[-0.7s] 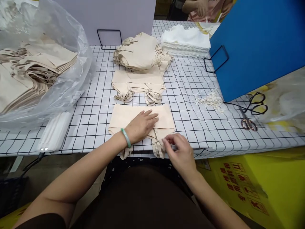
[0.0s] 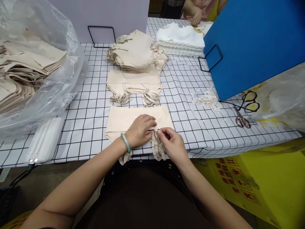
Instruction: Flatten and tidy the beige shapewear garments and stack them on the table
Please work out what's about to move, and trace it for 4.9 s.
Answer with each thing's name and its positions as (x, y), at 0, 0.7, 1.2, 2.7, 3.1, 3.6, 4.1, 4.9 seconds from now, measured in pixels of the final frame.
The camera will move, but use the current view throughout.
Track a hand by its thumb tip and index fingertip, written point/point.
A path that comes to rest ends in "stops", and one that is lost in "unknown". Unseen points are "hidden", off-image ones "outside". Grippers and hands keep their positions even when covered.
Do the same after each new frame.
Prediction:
left hand: (150, 131)/(157, 126) (153, 126)/(155, 129) (154, 126)/(155, 129) (137, 120)/(142, 113) (126, 165)/(125, 167) (104, 147)/(106, 150) (110, 126)/(107, 130) (124, 124)/(120, 112)
right hand: (157, 129)/(157, 135) (156, 129)/(155, 124) (157, 125)/(156, 127) (174, 169)/(167, 162) (121, 131)/(113, 121) (142, 112)/(135, 101) (154, 123)/(150, 113) (158, 120)/(157, 107)

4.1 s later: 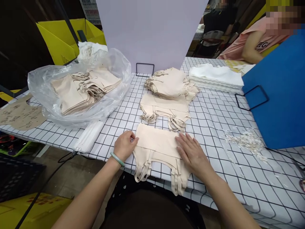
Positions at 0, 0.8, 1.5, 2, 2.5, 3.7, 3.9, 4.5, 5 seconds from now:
beige strappy shapewear top: (160, 148) (164, 147) (166, 145) (163, 144) (163, 142) stops
left hand: (136, 138)/(134, 141) (149, 140)/(147, 128) (148, 147)/(151, 149) (150, 147)/(153, 148) stops
right hand: (178, 148)/(175, 137) (183, 146)/(184, 133) (157, 151)/(153, 152) (158, 152)/(152, 151) (157, 151)/(153, 146) (158, 150)/(153, 147) (158, 151)/(153, 147) (156, 149)/(153, 147) (159, 149)/(159, 148)

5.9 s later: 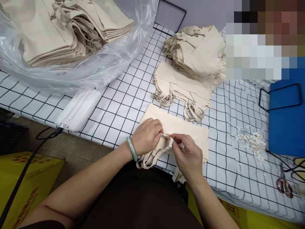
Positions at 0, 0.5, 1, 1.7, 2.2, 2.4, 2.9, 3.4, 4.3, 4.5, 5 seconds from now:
beige strappy shapewear top: (175, 130) (175, 128) (175, 128) (171, 133) (165, 131) (165, 132) (161, 130) (157, 140) stops
beige strappy shapewear top: (183, 86) (183, 86) (183, 86) (183, 86) (183, 86) (183, 86) (183, 86) (183, 86) (183, 88) (185, 88) (233, 59)
left hand: (160, 133)/(163, 137) (161, 134)/(162, 137) (163, 136)/(162, 138) (154, 139)/(160, 132) (158, 130)/(161, 116) (158, 130)/(158, 111) (158, 127)/(157, 109) (148, 113)/(147, 98) (187, 70)/(187, 68) (194, 74)/(195, 73) (197, 59)/(197, 58)
right hand: (173, 139)/(169, 137) (169, 136)/(166, 134) (168, 136)/(166, 133) (164, 156)/(156, 151) (194, 139)/(196, 126) (202, 135)/(204, 137) (189, 136)/(195, 122) (188, 135)/(196, 121) (207, 79)/(206, 81) (210, 80)/(207, 78) outside

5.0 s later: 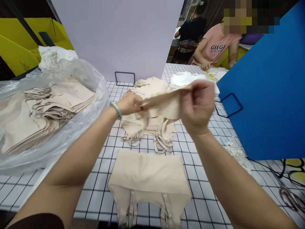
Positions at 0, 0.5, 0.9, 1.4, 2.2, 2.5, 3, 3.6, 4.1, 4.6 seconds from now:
beige strappy shapewear top: (160, 109) (185, 227) (152, 179) (150, 176) (152, 176) (153, 175) (153, 171) (154, 169) stops
left hand: (142, 110)/(142, 110) (103, 208)/(103, 183) (125, 167)/(121, 166) (119, 160)/(118, 161) (128, 176)/(136, 172) (128, 192)/(135, 191) (132, 186)/(135, 191) (132, 184)/(135, 191) stops

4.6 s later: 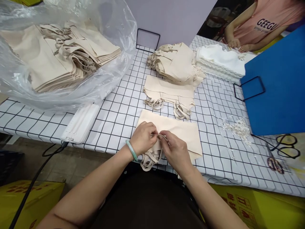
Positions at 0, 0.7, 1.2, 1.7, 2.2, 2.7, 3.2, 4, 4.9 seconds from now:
beige strappy shapewear top: (169, 130) (167, 134) (163, 131) (157, 136) (160, 139) (160, 139) (160, 139) hidden hidden
beige strappy shapewear top: (169, 93) (169, 93) (169, 93) (169, 93) (167, 92) (196, 70) (244, 147) (166, 135) (171, 134)
left hand: (156, 135)/(158, 138) (152, 141)/(157, 135) (165, 141)/(166, 128) (151, 117)/(149, 112) (151, 77)/(149, 72) (182, 73)/(183, 71) (184, 116)/(176, 106) (148, 117)/(145, 116) (156, 134)/(158, 137)
right hand: (162, 136)/(159, 135) (157, 190)/(152, 168) (186, 148)/(186, 132) (184, 137)/(180, 127) (192, 82)/(192, 84) (240, 43)/(232, 42) unknown

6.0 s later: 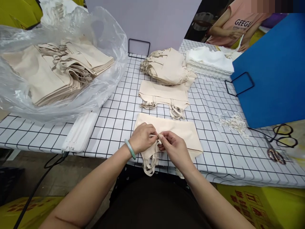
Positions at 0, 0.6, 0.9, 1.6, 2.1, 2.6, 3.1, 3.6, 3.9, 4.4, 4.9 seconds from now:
beige strappy shapewear top: (168, 131) (168, 139) (168, 137) (168, 141) (170, 140) (171, 140) (171, 139) (164, 136) (168, 138) (168, 138) (164, 136)
left hand: (157, 136)/(157, 140) (151, 142)/(156, 132) (148, 144)/(151, 127) (150, 178)/(151, 172) (155, 170)/(156, 171) (154, 174)/(156, 178) (152, 138)/(153, 127) (159, 171)/(159, 167) (149, 182)/(152, 184) (142, 159)/(147, 154) (178, 139)/(179, 126)
right hand: (157, 135)/(158, 137) (158, 202)/(153, 182) (178, 181)/(168, 169) (148, 141)/(140, 128) (148, 141)/(140, 128) unknown

